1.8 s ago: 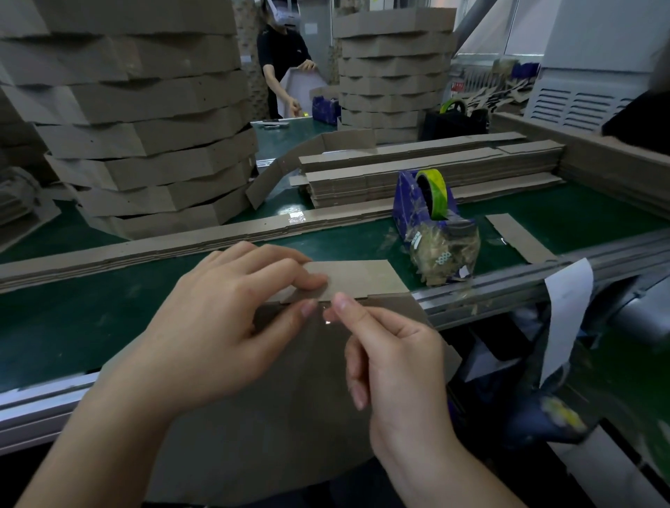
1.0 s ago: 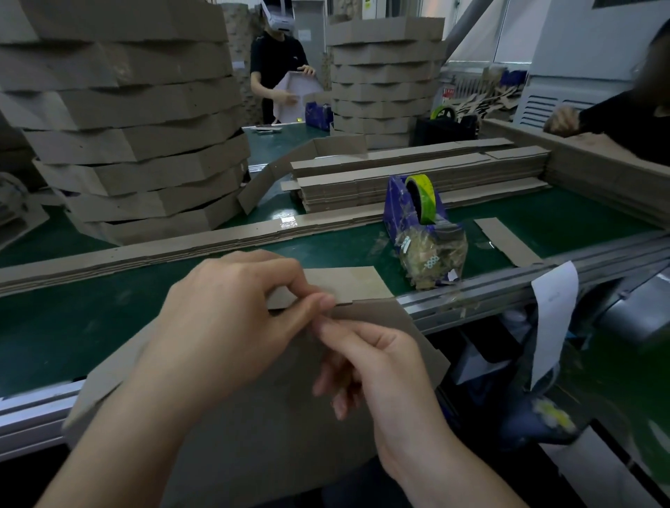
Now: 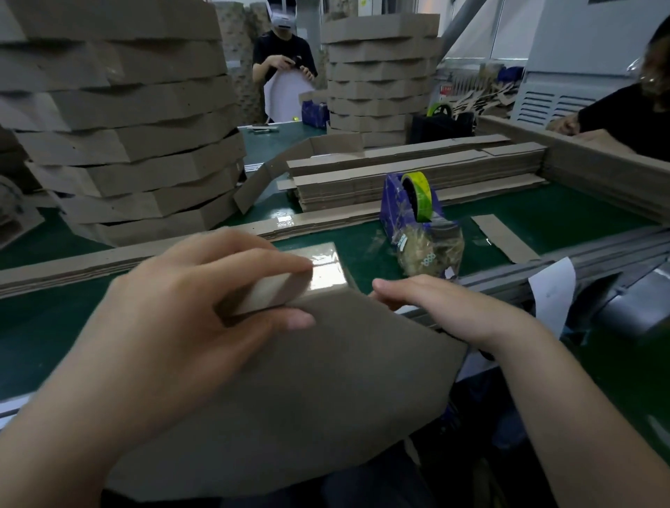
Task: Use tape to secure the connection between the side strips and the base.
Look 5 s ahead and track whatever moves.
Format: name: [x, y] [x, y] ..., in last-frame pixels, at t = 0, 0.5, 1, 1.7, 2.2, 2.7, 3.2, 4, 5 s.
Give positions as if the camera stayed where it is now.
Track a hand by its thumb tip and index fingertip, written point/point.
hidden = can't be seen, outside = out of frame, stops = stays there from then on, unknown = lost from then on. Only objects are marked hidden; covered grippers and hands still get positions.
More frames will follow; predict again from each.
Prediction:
octagonal cardboard tray with side strip: [288, 377] [295, 367] [280, 376] [280, 374] [274, 373] [269, 373] [274, 377] [270, 377] [266, 377]
left hand: [307, 316]/[310, 267] [229, 342]/[234, 290] [282, 313]/[317, 292] [286, 325]/[306, 279] [274, 313]/[301, 281] [273, 311]/[302, 279] [310, 318]/[337, 291] [318, 311]/[337, 293] [321, 307]/[335, 293]
right hand: [367, 277]/[353, 318] [389, 267]/[370, 257] [349, 289]/[333, 278] [353, 286]/[337, 277] [340, 280]/[325, 274] [331, 277]/[322, 271] [337, 277]/[326, 275] [435, 213]/[432, 222] [416, 256]/[408, 263]

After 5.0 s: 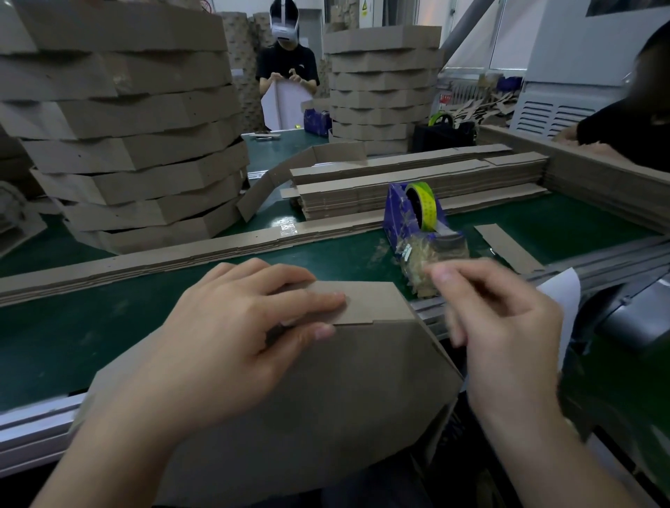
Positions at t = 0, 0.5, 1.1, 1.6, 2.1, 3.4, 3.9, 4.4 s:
piece of clear tape: [427, 272] [336, 332] [318, 329] [317, 333] [304, 325] hidden hidden hidden
left hand: [330, 321]/[342, 306] [320, 325]/[326, 317] [339, 309]/[318, 321] [341, 323]/[317, 328] [294, 388]/[312, 314] [317, 330]/[338, 308] [307, 325]/[331, 303] [317, 328]/[337, 306]
right hand: [425, 271]/[417, 277] [346, 328]/[324, 353] [325, 352]/[301, 353] [319, 353]/[310, 387] [390, 292]/[372, 305] [343, 288]/[343, 297] [401, 233]/[396, 234] [440, 223]/[438, 231]

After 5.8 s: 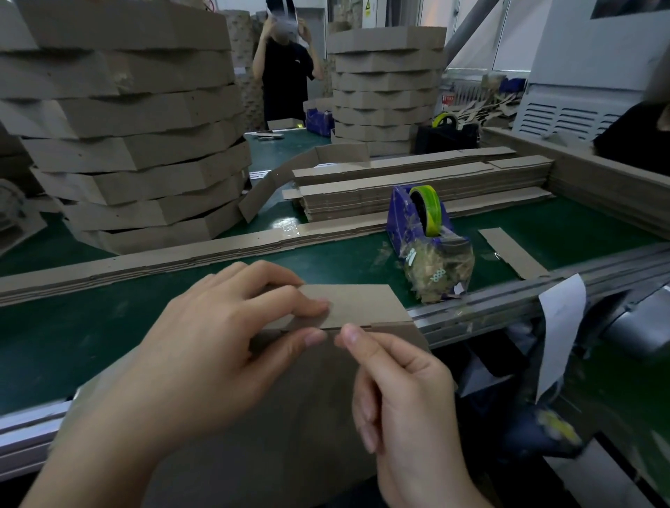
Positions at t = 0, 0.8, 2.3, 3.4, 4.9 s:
octagonal cardboard tray with side strip: [272, 400] [257, 402] [231, 443] [261, 430] [275, 425]
left hand: [320, 330]/[324, 317] [343, 313]/[323, 327] [345, 371]/[330, 302] [219, 388]/[247, 320] [286, 358]/[316, 323]
right hand: [347, 333]/[327, 349] [302, 374]/[299, 356] [327, 280]/[313, 306] [342, 296]/[336, 297] [326, 309]/[326, 305]

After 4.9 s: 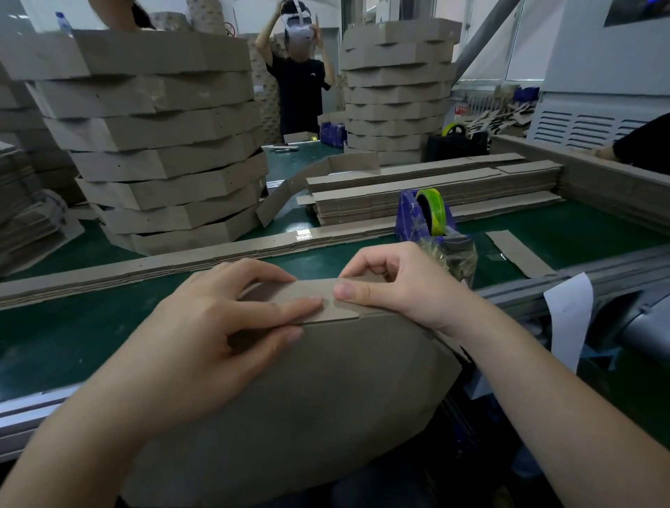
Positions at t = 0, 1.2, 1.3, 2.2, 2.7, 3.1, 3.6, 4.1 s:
octagonal cardboard tray with side strip: [288, 388] [286, 386] [286, 385] [278, 395] [278, 397] [274, 394] [267, 394] [266, 396]
piece of clear tape: hidden hidden [456, 240] [330, 317] [328, 322] [327, 319] [323, 330] [298, 318]
left hand: [297, 328]/[324, 302] [324, 323]/[343, 299] [323, 320]/[342, 299] [312, 315]/[325, 303] [312, 319]/[319, 297] [339, 296]/[331, 314] [335, 312]/[318, 313] [324, 369]/[315, 315]
right hand: [333, 289]/[334, 289] [454, 216]/[457, 222] [458, 230]/[459, 234] [345, 311]/[326, 329] [336, 313]/[326, 349] [327, 327]/[317, 352] [326, 344]/[318, 377] [381, 287]/[371, 301]

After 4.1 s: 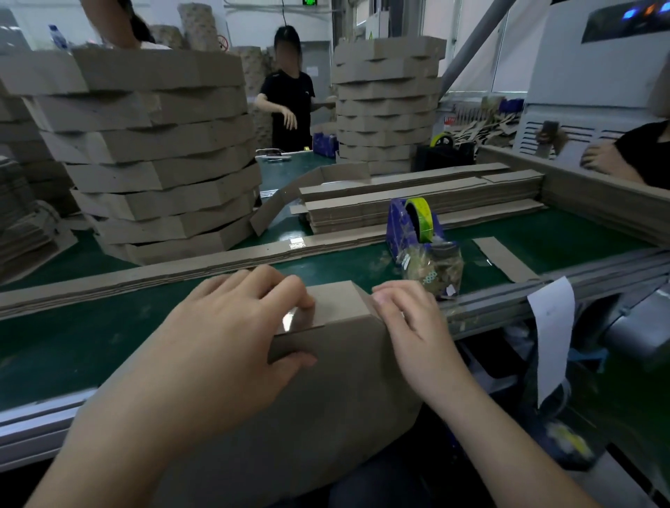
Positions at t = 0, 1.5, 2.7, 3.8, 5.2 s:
octagonal cardboard tray with side strip: [262, 398] [280, 389] [273, 377] [273, 380] [264, 393]
piece of clear tape: hidden hidden hidden [447, 239] [331, 333]
left hand: [316, 371]/[308, 320] [322, 326]/[341, 310] [325, 324]/[341, 309] [329, 329]/[345, 313] [319, 333]/[318, 325]
right hand: [371, 292]/[361, 306] [444, 223]/[441, 225] [427, 235]/[432, 243] [450, 228]/[445, 232] [336, 324]/[328, 355]

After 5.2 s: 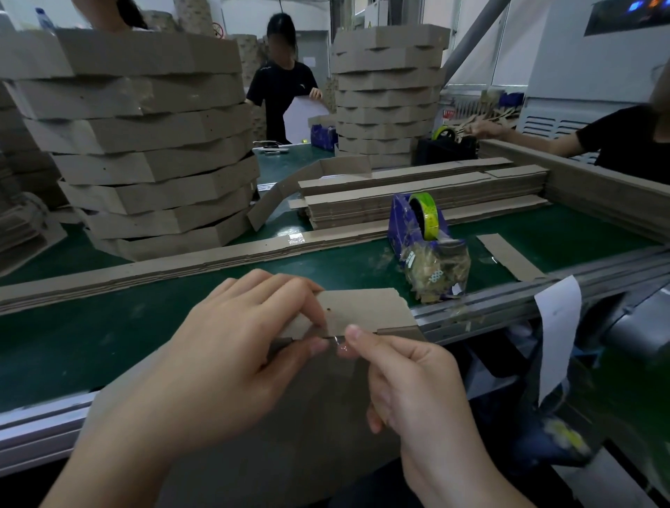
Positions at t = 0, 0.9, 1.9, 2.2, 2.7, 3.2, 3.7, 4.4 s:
octagonal cardboard tray with side strip: [267, 406] [264, 408] [275, 406] [279, 398] [283, 380] [286, 373] [289, 368] [283, 373]
piece of clear tape: [337, 339] [335, 341] [303, 322] [314, 320] hidden hidden hidden hidden
piece of clear tape: hidden hidden hidden hidden hidden hidden [456, 261] [353, 296]
left hand: [326, 341]/[324, 331] [354, 326]/[335, 328] [293, 377]/[309, 307] [343, 342]/[327, 315] [334, 329]/[347, 297] [335, 328]/[345, 300] [337, 326]/[348, 298] [337, 330]/[338, 302]
right hand: [342, 329]/[334, 363] [329, 352]/[321, 361] [355, 279]/[346, 307] [341, 273]/[352, 318] [439, 214]/[432, 220] [443, 225]/[446, 232] [461, 274]/[469, 289] [356, 302]/[367, 314]

